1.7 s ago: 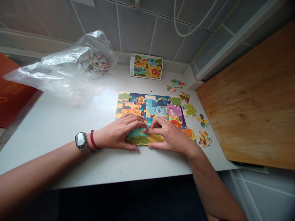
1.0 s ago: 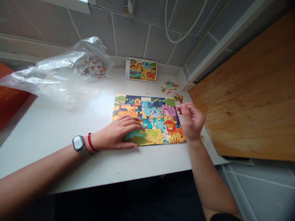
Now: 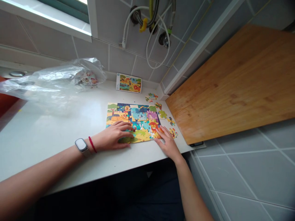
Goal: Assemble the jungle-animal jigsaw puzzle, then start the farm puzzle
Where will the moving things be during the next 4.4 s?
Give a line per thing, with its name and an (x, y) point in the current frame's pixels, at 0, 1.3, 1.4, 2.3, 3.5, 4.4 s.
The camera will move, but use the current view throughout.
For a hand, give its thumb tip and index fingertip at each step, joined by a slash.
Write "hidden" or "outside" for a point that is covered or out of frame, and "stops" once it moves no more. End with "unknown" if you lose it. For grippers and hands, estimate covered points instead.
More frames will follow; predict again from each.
right hand: (155, 139)/(155, 129) (155, 139)/(151, 133) (156, 139)/(152, 133) (155, 139)/(149, 136) (138, 122)/(135, 113) (134, 120)/(130, 116)

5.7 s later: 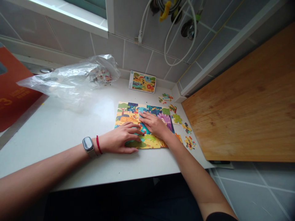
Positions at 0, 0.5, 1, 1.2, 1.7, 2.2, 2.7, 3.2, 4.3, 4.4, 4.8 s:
blue elephant puzzle section: (144, 114) (144, 113) (144, 114) (143, 114) (144, 113) (146, 116) (147, 121) (149, 121) (148, 115) (147, 114) (149, 112)
left hand: (138, 151)/(142, 145) (137, 138)/(140, 135) (133, 127)/(137, 120) (133, 128)/(138, 120) (133, 127)/(137, 120) (133, 127)/(137, 120) (133, 126)/(137, 120) (128, 122)/(137, 119) (131, 124)/(137, 120) stops
right hand: (143, 123)/(136, 120) (142, 123)/(136, 120) (143, 122)/(138, 118) (143, 122)/(137, 119) (143, 122)/(138, 119) (146, 124)/(143, 123) (146, 130)/(144, 128) (155, 116)/(151, 115) (148, 124)/(146, 119) (148, 122)/(146, 118) (151, 120)/(148, 115)

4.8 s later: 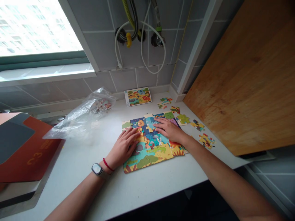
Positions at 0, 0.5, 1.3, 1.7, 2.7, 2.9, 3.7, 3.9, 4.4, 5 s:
lion puzzle section: (175, 147) (175, 147) (175, 142) (172, 140) stops
orange corner puzzle piece: (189, 140) (189, 140) (189, 140) (189, 140) (189, 145) (185, 145) (186, 145) (186, 145) (184, 145) (186, 144)
left hand: (137, 141)/(141, 134) (137, 142)/(140, 134) (155, 169)/(162, 162) (155, 165)/(162, 161) (154, 165)/(162, 162) (154, 165)/(162, 161) (154, 165)/(162, 161) (154, 165)/(162, 162) (153, 165)/(162, 162) (127, 135)/(131, 130)
right hand: (156, 129)/(152, 126) (163, 120)/(159, 118) (179, 157)/(171, 153) (180, 157)/(172, 157) (193, 151)/(184, 144) (189, 154)/(182, 147) (189, 153)/(182, 148) (188, 154)/(181, 149) (185, 150)/(178, 145) (200, 143)/(196, 136)

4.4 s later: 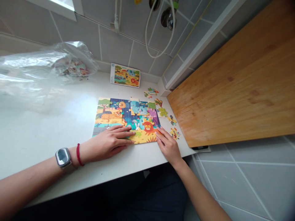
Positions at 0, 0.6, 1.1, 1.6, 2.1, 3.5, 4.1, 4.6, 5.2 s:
tree trunk puzzle piece: (159, 103) (159, 103) (159, 103) (159, 103) (159, 103) hidden (159, 101) (163, 99) (124, 123)
left hand: (126, 146)/(135, 145) (105, 109)/(111, 106) (91, 101)/(92, 93) (88, 100)/(94, 94) (88, 100)/(96, 95) (115, 122)/(120, 130) (114, 123)/(119, 130) (115, 123)/(119, 130) (120, 126)/(122, 118)
right hand: (158, 138)/(153, 132) (172, 133)/(169, 128) (169, 134)/(166, 131) (168, 134)/(166, 130) (169, 134)/(167, 130) (152, 110)/(149, 102) (159, 107)/(157, 99) (163, 98)/(164, 95) (124, 118)/(126, 117)

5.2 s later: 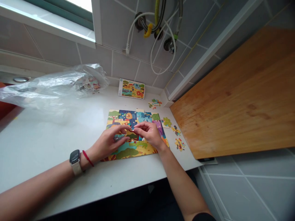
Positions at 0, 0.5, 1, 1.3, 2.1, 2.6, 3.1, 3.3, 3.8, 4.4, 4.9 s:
tree trunk puzzle piece: (132, 134) (134, 134) (137, 132) (137, 132) (135, 129) (156, 122) (158, 125) stops
left hand: (128, 137)/(130, 129) (126, 133)/(129, 127) (129, 137)/(130, 130) (128, 137)/(127, 136) (129, 137)/(126, 138) (128, 137)/(128, 138) (128, 138)/(129, 139) stops
right hand: (132, 130)/(133, 128) (139, 126)/(139, 126) (141, 124)/(140, 124) (142, 125)/(139, 124) (139, 129)/(139, 124) (158, 120)/(156, 116) (161, 122)/(159, 118) (161, 121)/(160, 119) (160, 120)/(159, 121) (162, 120)/(159, 119) (158, 123)/(156, 120)

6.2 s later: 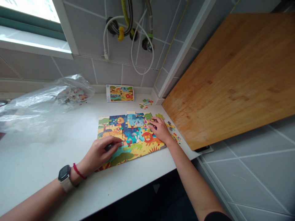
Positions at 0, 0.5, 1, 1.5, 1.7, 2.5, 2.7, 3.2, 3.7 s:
yellow multicolored puzzle piece: (171, 126) (171, 126) (171, 126) (167, 123) (165, 122) (159, 117) stops
right hand: (149, 125)/(146, 121) (149, 125)/(147, 120) (152, 122)/(151, 118) (158, 120)/(159, 116) (159, 120)/(160, 117) (164, 120)/(160, 118) (163, 119)/(158, 117) (161, 118)/(161, 114) (149, 106)/(147, 104)

